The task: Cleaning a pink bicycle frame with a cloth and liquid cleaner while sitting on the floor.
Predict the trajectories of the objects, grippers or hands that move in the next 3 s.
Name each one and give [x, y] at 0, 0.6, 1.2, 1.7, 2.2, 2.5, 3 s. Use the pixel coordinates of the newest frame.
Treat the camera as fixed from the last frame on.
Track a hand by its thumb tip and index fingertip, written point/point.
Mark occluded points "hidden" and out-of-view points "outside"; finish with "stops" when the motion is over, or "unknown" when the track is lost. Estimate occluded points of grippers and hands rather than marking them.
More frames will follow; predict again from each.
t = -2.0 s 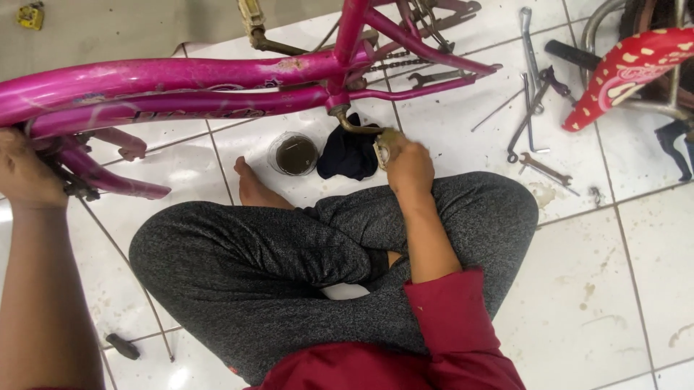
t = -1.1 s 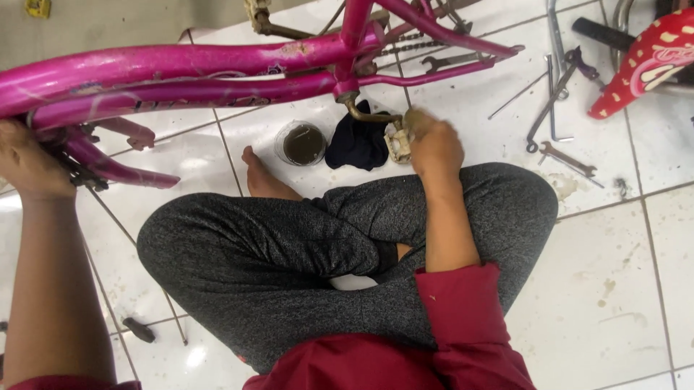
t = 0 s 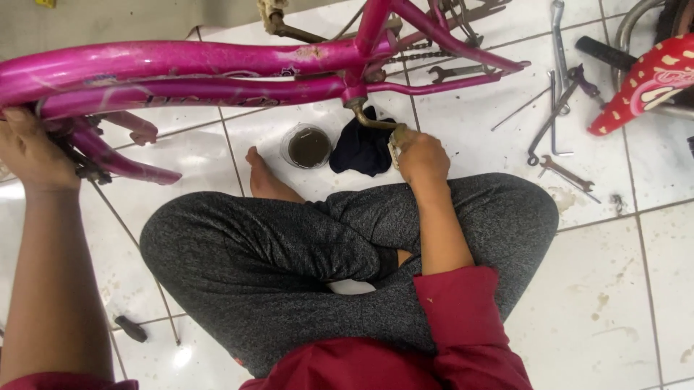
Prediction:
yellow-green sponge: [402, 138] [427, 142] [406, 154] [435, 95] [456, 108] [479, 103] [410, 120]
left hand: [17, 115]/[48, 95] [7, 117]/[48, 98] [108, 185]/[61, 89] [94, 165]/[61, 84] [16, 90]/[61, 81] [100, 151]/[61, 82] [81, 147]/[68, 96]
right hand: [412, 148]/[393, 138] [432, 139]/[411, 137] [399, 164]/[397, 166] [436, 103]/[441, 83] [434, 105]/[442, 120] [452, 98]/[464, 91] [417, 135]/[408, 114]

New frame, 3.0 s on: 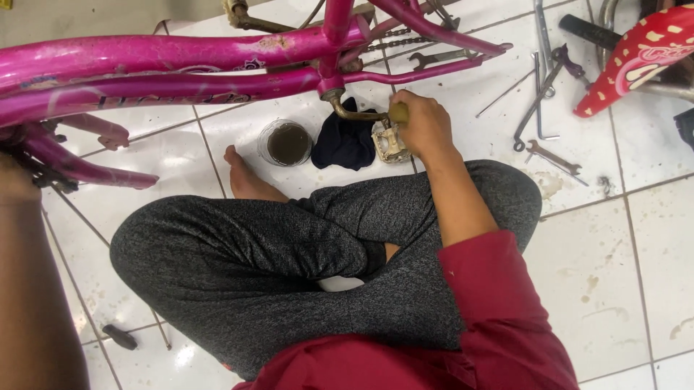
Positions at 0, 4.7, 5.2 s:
yellow-green sponge: [399, 112] [414, 107] [419, 120]
right hand: [407, 127]/[397, 106] [413, 119]/[421, 95] [416, 119]/[406, 118]

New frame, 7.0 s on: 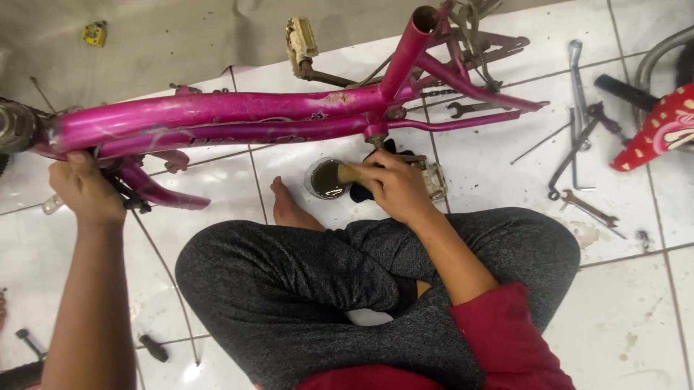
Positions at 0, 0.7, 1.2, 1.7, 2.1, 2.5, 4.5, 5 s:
pink bicycle frame: [280, 117] [279, 117] [278, 117] [259, 122] [254, 117] [266, 114] hidden hidden
yellow-green sponge: [349, 172] [380, 138] [370, 152] [381, 137] [422, 130] [422, 132] [495, 135] [506, 126]
left hand: [73, 154]/[108, 161] [71, 152]/[104, 156] [67, 156]/[93, 149] [119, 172]/[106, 148] [89, 177]/[95, 147] [76, 161]/[103, 131] unknown
right hand: [369, 177]/[351, 164] [385, 144]/[387, 145] [375, 156]/[374, 152] [387, 147]/[387, 146] [423, 133]/[427, 127] [423, 138]/[424, 134] [519, 131]/[511, 131] [517, 129]/[517, 127]

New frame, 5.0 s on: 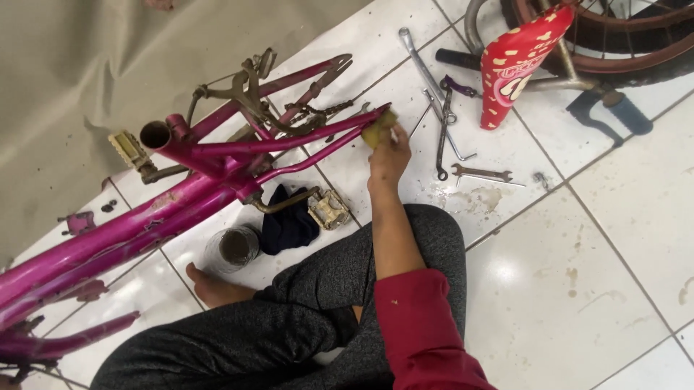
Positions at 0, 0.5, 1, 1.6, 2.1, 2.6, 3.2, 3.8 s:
pink bicycle frame: hidden [143, 221] [156, 218] [166, 207] [156, 219] [121, 233] [84, 256] [93, 242]
yellow-green sponge: [378, 129] [383, 119] [344, 129] [228, 191] [200, 176] [195, 190] [144, 228] [57, 264]
right hand: [387, 129]/[389, 126] [394, 118]/[393, 109] [339, 130]/[344, 117] [241, 188]/[249, 162] [204, 182]/[203, 161] [193, 190]/[199, 174] [146, 236]/[139, 221] [54, 264]/[52, 242]

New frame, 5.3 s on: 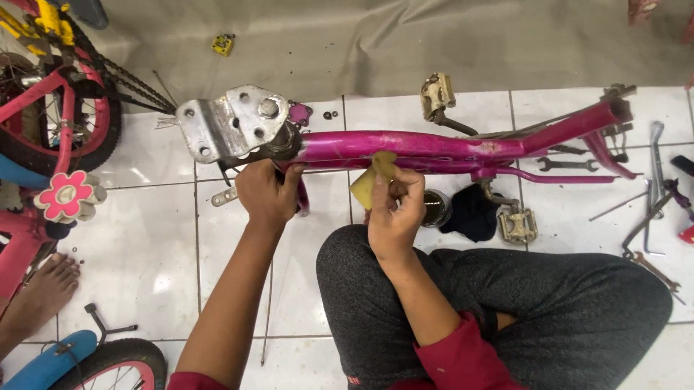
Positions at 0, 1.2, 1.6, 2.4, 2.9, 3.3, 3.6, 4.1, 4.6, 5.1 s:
pink bicycle frame: [428, 152] [419, 150] [420, 148] [420, 146] [412, 148] [410, 146] [406, 146] [401, 149] [387, 147] [389, 134]
yellow-green sponge: [372, 180] [373, 167] [372, 162] [455, 172] [458, 172] [468, 169] [468, 176] [488, 179] [541, 186] [446, 214]
left hand: [304, 164]/[284, 183] [307, 158]/[288, 171] [304, 159]/[287, 172] [301, 157]/[295, 164] [283, 160]/[278, 169] [279, 158]/[274, 158] [276, 162]/[270, 156] [269, 167]/[265, 161] [257, 164]/[256, 142] [254, 146]/[260, 140]
right hand: [385, 175]/[390, 169] [368, 175]/[366, 163] [373, 170]/[370, 165] [462, 169]/[468, 167] [472, 170]/[477, 168] [479, 168]/[487, 166] [479, 172]/[486, 173] [502, 174]/[506, 173] [554, 183]/[555, 183] [450, 218]/[456, 200]

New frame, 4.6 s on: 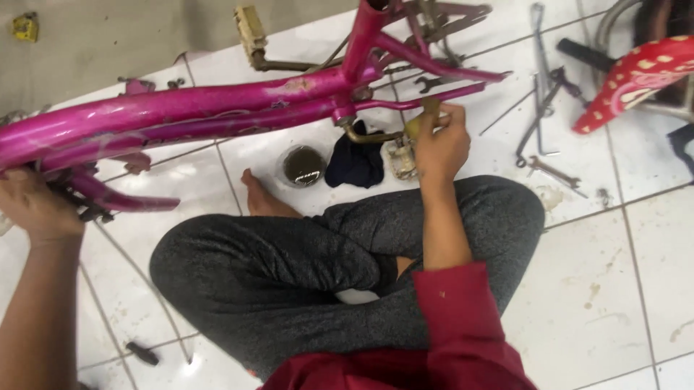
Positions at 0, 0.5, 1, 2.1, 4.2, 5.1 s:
pink bicycle frame: [236, 108] [240, 92] [228, 95] [238, 93] [232, 104] [244, 108]
yellow-green sponge: [423, 118] [325, 174] [299, 158] stops
dark navy cloth: [355, 160] [355, 160] [334, 160] [401, 169] [437, 154] [365, 140]
left hand: [13, 169]/[33, 139] [19, 145]/[57, 134] [29, 147]/[65, 160] [8, 142]/[51, 130] [95, 214]/[48, 158] [8, 166]/[58, 148]
right hand: [426, 112]/[431, 112] [319, 179]/[321, 157] [337, 166]/[354, 142] [387, 161]/[403, 150] [423, 151]/[428, 144] [357, 149]/[363, 128]

